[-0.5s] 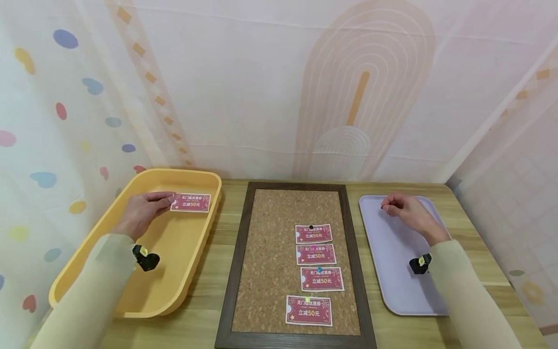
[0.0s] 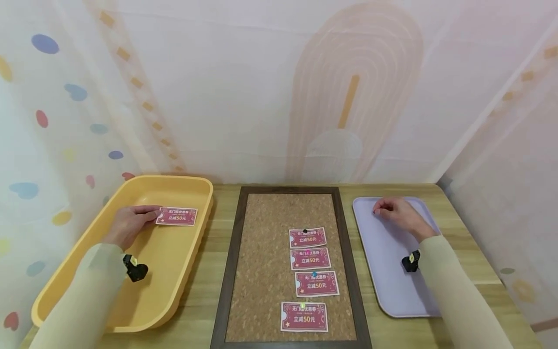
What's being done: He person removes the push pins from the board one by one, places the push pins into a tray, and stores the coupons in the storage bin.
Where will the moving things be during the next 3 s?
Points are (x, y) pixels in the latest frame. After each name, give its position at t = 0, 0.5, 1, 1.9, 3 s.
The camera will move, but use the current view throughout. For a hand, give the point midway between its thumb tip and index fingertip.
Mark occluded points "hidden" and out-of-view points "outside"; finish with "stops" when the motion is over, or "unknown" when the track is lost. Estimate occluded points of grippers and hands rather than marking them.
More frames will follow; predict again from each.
left hand: (153, 211) (147, 213) (147, 199) (215, 200) (265, 219)
right hand: (361, 212) (360, 213) (364, 208) (351, 201) (313, 219)

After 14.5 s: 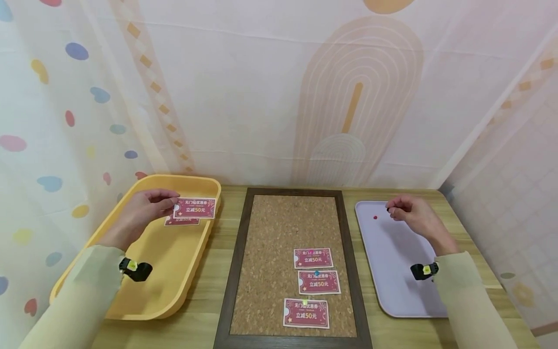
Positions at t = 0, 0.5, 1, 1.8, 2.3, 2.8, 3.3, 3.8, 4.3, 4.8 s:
pink paper coupon: (194, 208) (186, 212) (181, 218) (179, 228) stops
black push pin: (388, 209) (386, 214) (383, 218) (378, 222) stops
left hand: (168, 198) (161, 204) (159, 212) (157, 221) (155, 221) (149, 207) (168, 197) (195, 203) (223, 216) (247, 226)
right hand: (375, 209) (372, 213) (369, 219) (365, 222) (365, 223) (366, 222) (364, 217) (357, 217) (348, 221) (335, 231)

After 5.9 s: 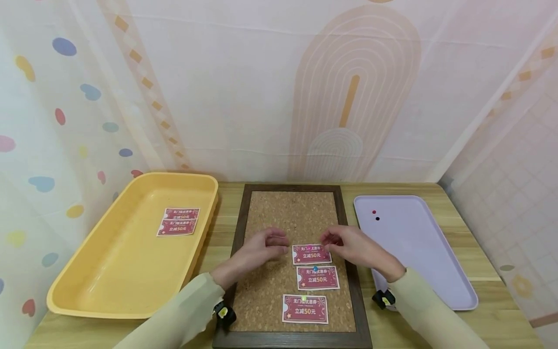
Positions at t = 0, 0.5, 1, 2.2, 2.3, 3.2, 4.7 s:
right hand: (309, 243) (301, 247) stops

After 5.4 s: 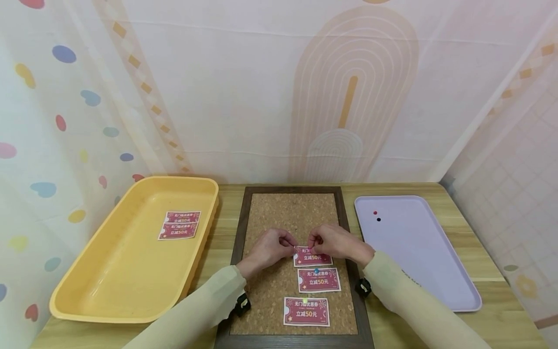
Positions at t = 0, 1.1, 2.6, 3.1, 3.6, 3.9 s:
pink push pin: (310, 249) (311, 249) (311, 248) (312, 247) (313, 242) (315, 238)
right hand: (298, 249) (298, 249) (298, 249) (299, 248) (300, 241) (301, 238)

